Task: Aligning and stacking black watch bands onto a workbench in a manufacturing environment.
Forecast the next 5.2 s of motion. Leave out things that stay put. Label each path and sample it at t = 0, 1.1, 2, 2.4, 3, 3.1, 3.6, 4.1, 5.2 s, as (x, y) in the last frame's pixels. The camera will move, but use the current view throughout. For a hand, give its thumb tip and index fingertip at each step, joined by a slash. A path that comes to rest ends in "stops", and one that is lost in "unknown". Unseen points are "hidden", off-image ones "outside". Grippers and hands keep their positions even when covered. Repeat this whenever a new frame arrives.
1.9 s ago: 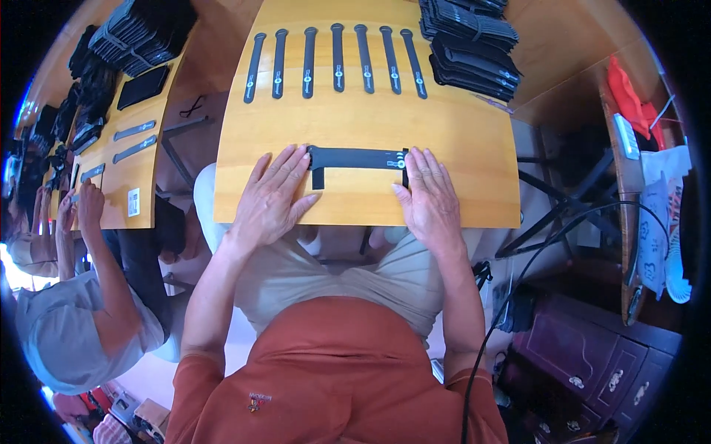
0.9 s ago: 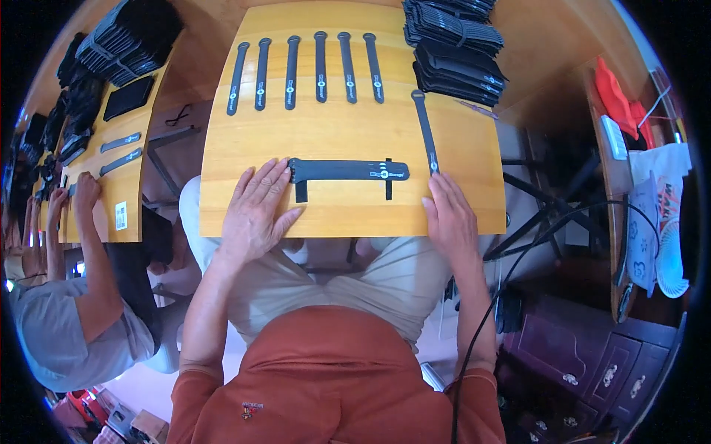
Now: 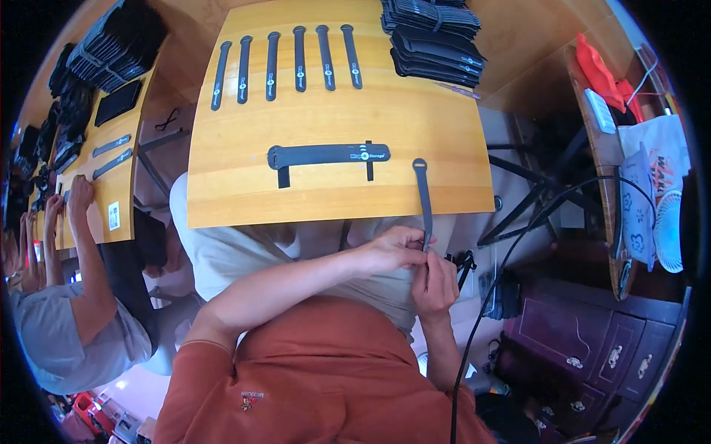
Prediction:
black strap with logo: (425, 205) (334, 199) (327, 164) stops
left hand: (428, 253)/(437, 249) (286, 196)/(288, 194) (271, 169)/(273, 171) stops
right hand: (426, 258)/(430, 253) (399, 214)/(404, 204) (393, 165)/(394, 157) stops

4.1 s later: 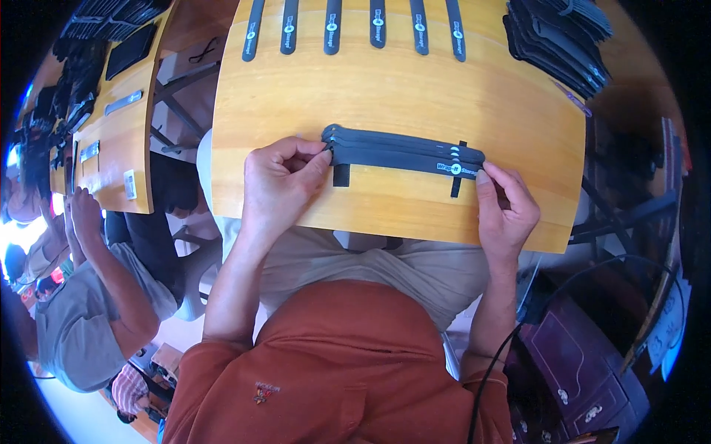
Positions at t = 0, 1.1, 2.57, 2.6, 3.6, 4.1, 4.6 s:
left hand: (326, 154)/(325, 153) (326, 153)/(323, 153) (328, 150)/(326, 149) (328, 150)/(327, 149) (348, 175)/(348, 140) (348, 180)/(345, 137) (328, 188)/(320, 136)
right hand: (481, 176)/(484, 165) (478, 173)/(482, 166) (480, 174)/(481, 163) (479, 174)/(480, 162) (368, 188)/(383, 153) (435, 192)/(451, 166) (447, 166)/(456, 141)

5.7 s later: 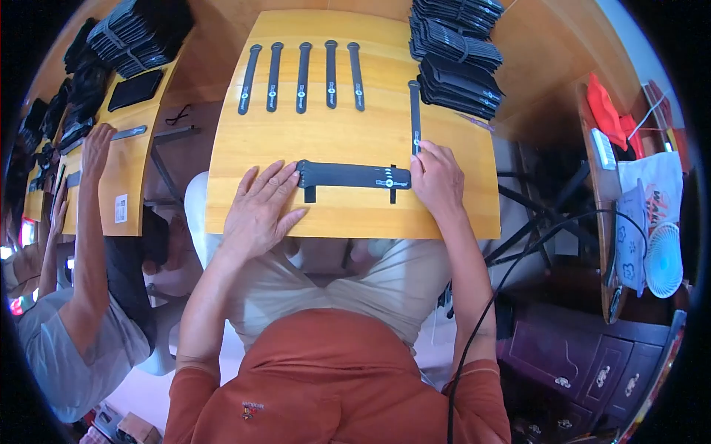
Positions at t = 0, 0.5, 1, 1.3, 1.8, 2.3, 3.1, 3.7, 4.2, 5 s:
black strap with logo: (416, 118) (423, 165) (455, 225) (437, 275) (363, 250) (352, 203) (356, 182) stops
right hand: (416, 157)/(419, 157) (432, 224)/(444, 208) (448, 267)/(450, 265) (410, 296)/(413, 293) (400, 286)/(401, 276) (413, 216)/(413, 205) (414, 187)/(413, 180) stops

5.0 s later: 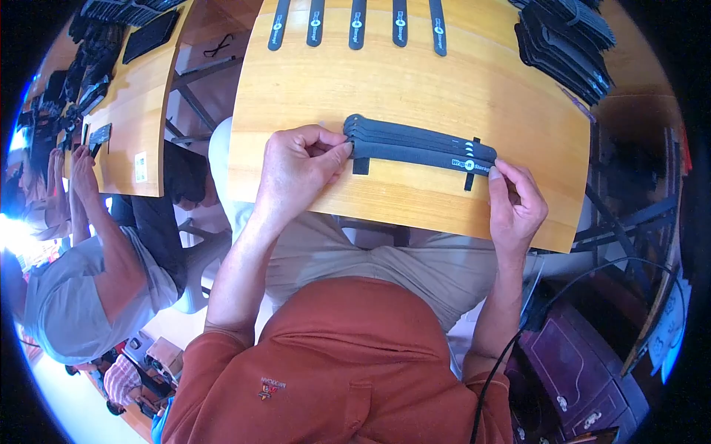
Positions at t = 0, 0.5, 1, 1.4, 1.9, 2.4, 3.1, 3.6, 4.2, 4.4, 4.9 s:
right hand: (495, 172)/(496, 161) (494, 173)/(496, 162) (493, 173)/(494, 163) (490, 174)/(491, 168) (488, 177)/(490, 169) (487, 179)/(490, 171) (485, 179)/(487, 172) (491, 179)/(492, 169) (489, 178)/(489, 167) (493, 180)/(494, 167) (390, 185)/(406, 154)

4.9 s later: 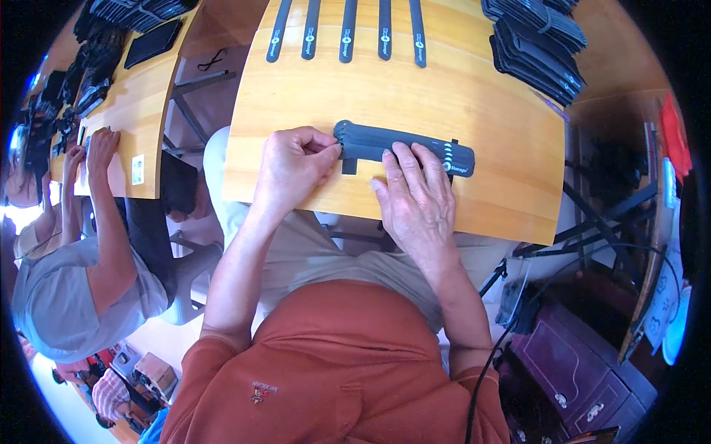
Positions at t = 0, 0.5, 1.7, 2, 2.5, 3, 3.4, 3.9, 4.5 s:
black strap with logo: (418, 27) (418, 27) (418, 23) (428, 31) (500, 135) (498, 230) (467, 246) (395, 223) (404, 177)
left hand: (336, 148)/(335, 150) (331, 155)/(326, 137) (343, 193)/(342, 145) unknown
right hand: (377, 186)/(391, 157) (377, 184)/(390, 157) (417, 70)/(424, 53) (430, 74)/(437, 68) (488, 191)/(497, 175) (478, 267)/(485, 260) (430, 288)/(429, 283) (441, 262)/(448, 247) (475, 192)/(474, 178)

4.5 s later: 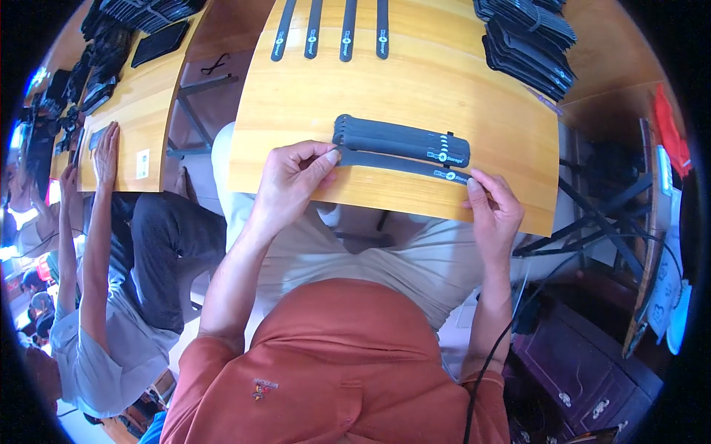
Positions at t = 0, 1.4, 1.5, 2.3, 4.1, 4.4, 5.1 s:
right hand: (472, 183)/(470, 170) (469, 168)/(469, 158) stops

